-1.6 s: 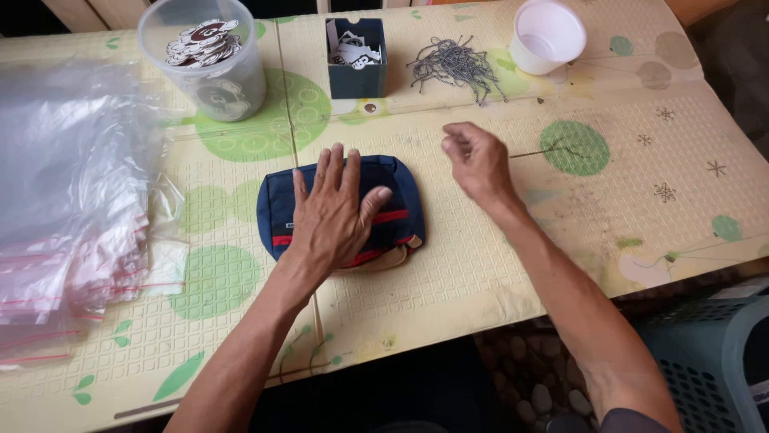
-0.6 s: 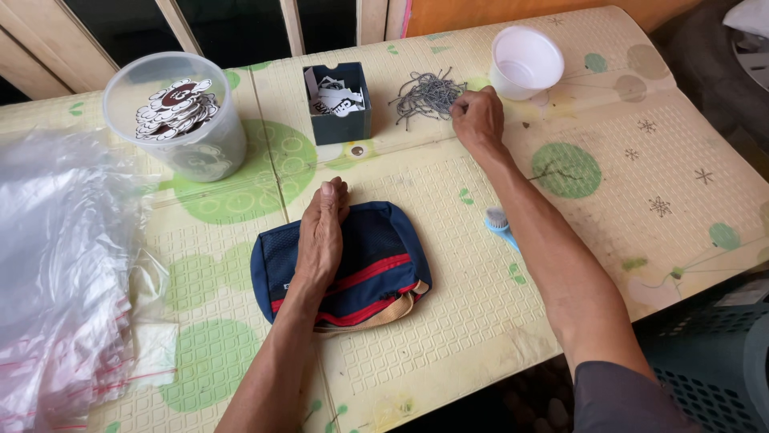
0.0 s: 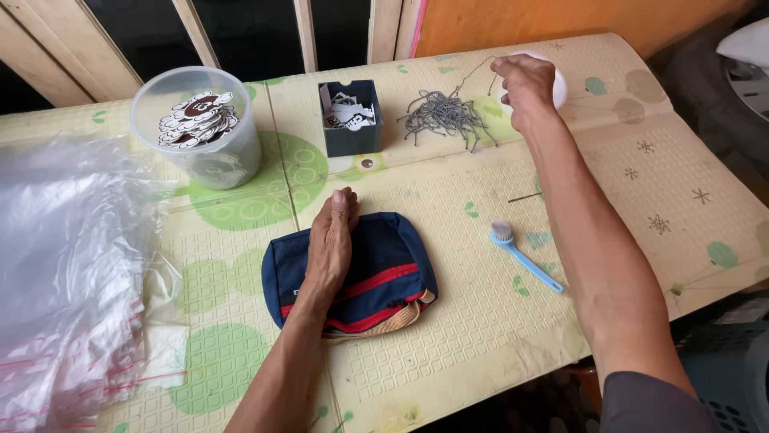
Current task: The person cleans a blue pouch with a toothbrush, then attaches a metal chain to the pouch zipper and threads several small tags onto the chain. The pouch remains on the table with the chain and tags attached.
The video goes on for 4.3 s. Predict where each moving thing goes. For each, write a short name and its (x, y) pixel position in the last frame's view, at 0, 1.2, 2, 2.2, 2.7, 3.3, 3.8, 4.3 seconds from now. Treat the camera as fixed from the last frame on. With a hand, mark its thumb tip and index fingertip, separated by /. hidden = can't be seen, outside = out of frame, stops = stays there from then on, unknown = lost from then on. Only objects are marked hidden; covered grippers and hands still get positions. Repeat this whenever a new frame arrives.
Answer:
small metal ball chain: (473, 75) (367, 220) (364, 224) (366, 226) (366, 223) (371, 225) (441, 296) (413, 327)
left hand: (337, 196)/(352, 189) (354, 202)/(346, 193) (358, 203)/(345, 193) (359, 201)/(348, 191) (358, 204)/(345, 195) (365, 215)/(356, 205) (398, 301)/(399, 292) (398, 311)/(396, 306)
right hand: (492, 64)/(496, 65) (364, 212)/(363, 215) (367, 209)/(361, 215) (361, 216)/(362, 215) (361, 219)/(362, 208) (374, 221)/(367, 224) (441, 290)/(439, 294) (418, 345)/(414, 351)

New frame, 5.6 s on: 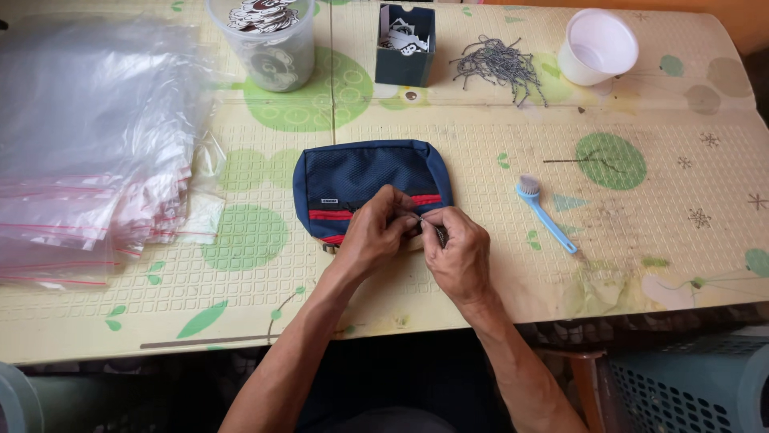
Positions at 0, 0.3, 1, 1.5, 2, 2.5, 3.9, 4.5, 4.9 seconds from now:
small metal ball chain: (422, 220) (422, 223) (421, 228) (419, 228) (416, 229) stops
right hand: (428, 220)/(426, 226) (426, 221)/(426, 225) (426, 226)/(425, 231) (423, 227)/(422, 236) (421, 230)/(418, 237) (419, 232)/(418, 243) (418, 232)/(416, 240) stops

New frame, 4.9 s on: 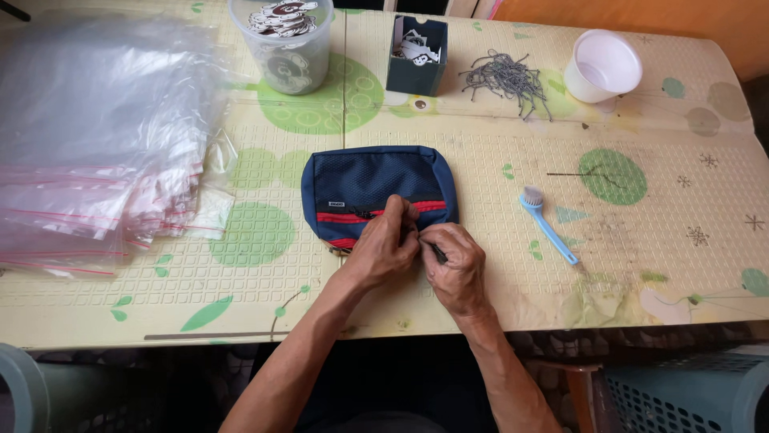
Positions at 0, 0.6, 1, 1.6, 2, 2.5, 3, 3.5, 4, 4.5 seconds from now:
right hand: (423, 236)/(418, 243) (426, 233)/(425, 230) (428, 232)/(429, 232) (429, 230)/(434, 233) (428, 231)/(433, 235) (426, 251)/(433, 243) (442, 238)/(435, 234) (417, 240)/(427, 234) (437, 239)/(430, 234) (445, 237)/(426, 234)

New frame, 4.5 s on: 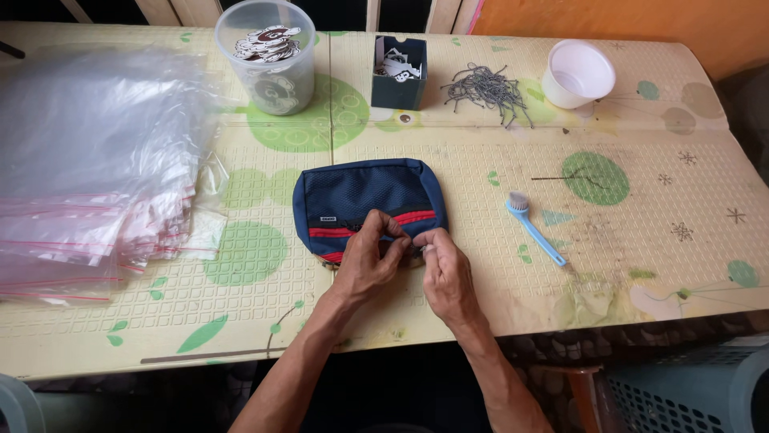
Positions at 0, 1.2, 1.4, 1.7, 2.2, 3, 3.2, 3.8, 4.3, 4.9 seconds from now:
small metal ball chain: (418, 247) (411, 243) (415, 243) (428, 247) (422, 243) (422, 245) (427, 245) (426, 233) stops
brown and white die-cut tag: hidden hidden hidden hidden (272, 34) outside (285, 58) (404, 228) (416, 232) (426, 238)
left hand: (410, 243)/(403, 236) (408, 241)/(400, 231) (409, 241)/(405, 229) (310, 65)/(315, 68) (265, 44)/(258, 23) outside (296, 57)/(303, 44) (410, 227)/(418, 213) (414, 236)/(427, 229) (425, 234)/(427, 235)
right hand: (433, 246)/(416, 244) (417, 245)/(414, 245) (417, 244)/(416, 246) (418, 246)/(417, 251) (419, 242)/(417, 249) (418, 245)/(417, 252) (422, 245)/(418, 253) (429, 236)/(425, 240) stops

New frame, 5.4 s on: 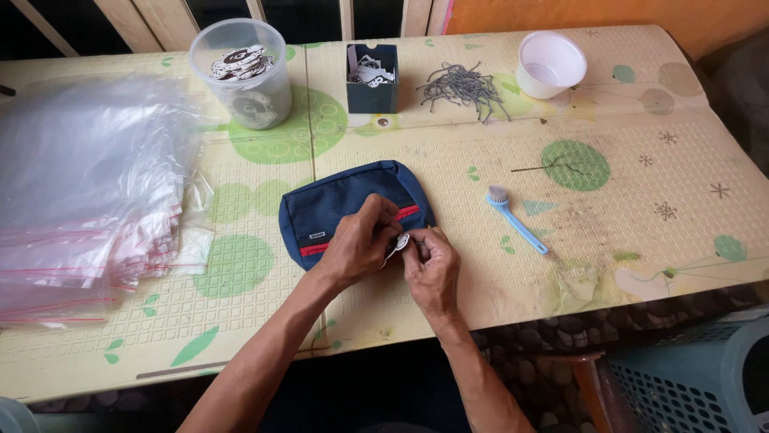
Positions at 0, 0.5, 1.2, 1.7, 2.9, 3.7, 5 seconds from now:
brown and white die-cut tag: (399, 243) (383, 210) (394, 218) (395, 227) (404, 238) stops
left hand: (395, 234)/(396, 213) (406, 239)/(405, 233) (402, 241)/(394, 243) (406, 265)/(411, 233) (406, 240)/(409, 237) (403, 229)/(401, 234) (402, 229)/(400, 232)
right hand: (406, 240)/(404, 241) (406, 242)/(408, 237) (405, 236)/(405, 237) (406, 239)/(405, 238) (430, 246)/(421, 239) (413, 247)/(407, 244) (419, 235)/(416, 226)

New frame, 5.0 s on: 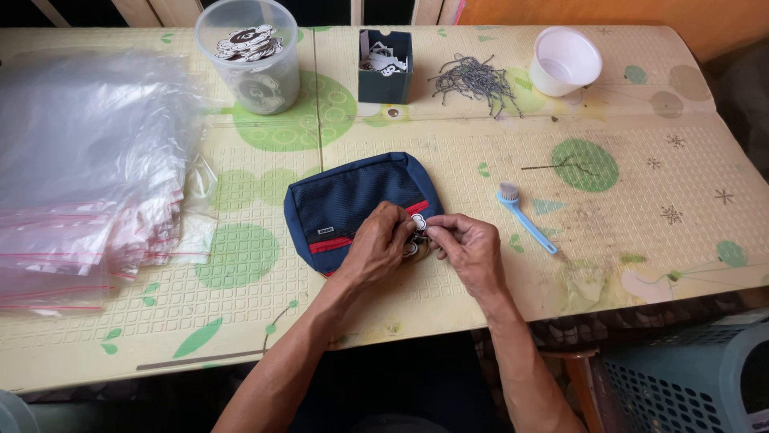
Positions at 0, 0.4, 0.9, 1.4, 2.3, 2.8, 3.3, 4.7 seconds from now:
left hand: (413, 224)/(410, 227) (412, 223)/(408, 229) (411, 224)/(407, 229) (406, 230)/(412, 228) (412, 227)/(409, 228) (411, 220)/(408, 219) (419, 230)/(424, 229) (423, 239)/(423, 237)
right hand: (430, 231)/(427, 222) (427, 222)/(426, 226) (423, 229)/(421, 232) (421, 230)/(419, 232) (434, 230)/(431, 230) (439, 256)/(436, 257) (424, 237)/(420, 239) (432, 244)/(429, 242)

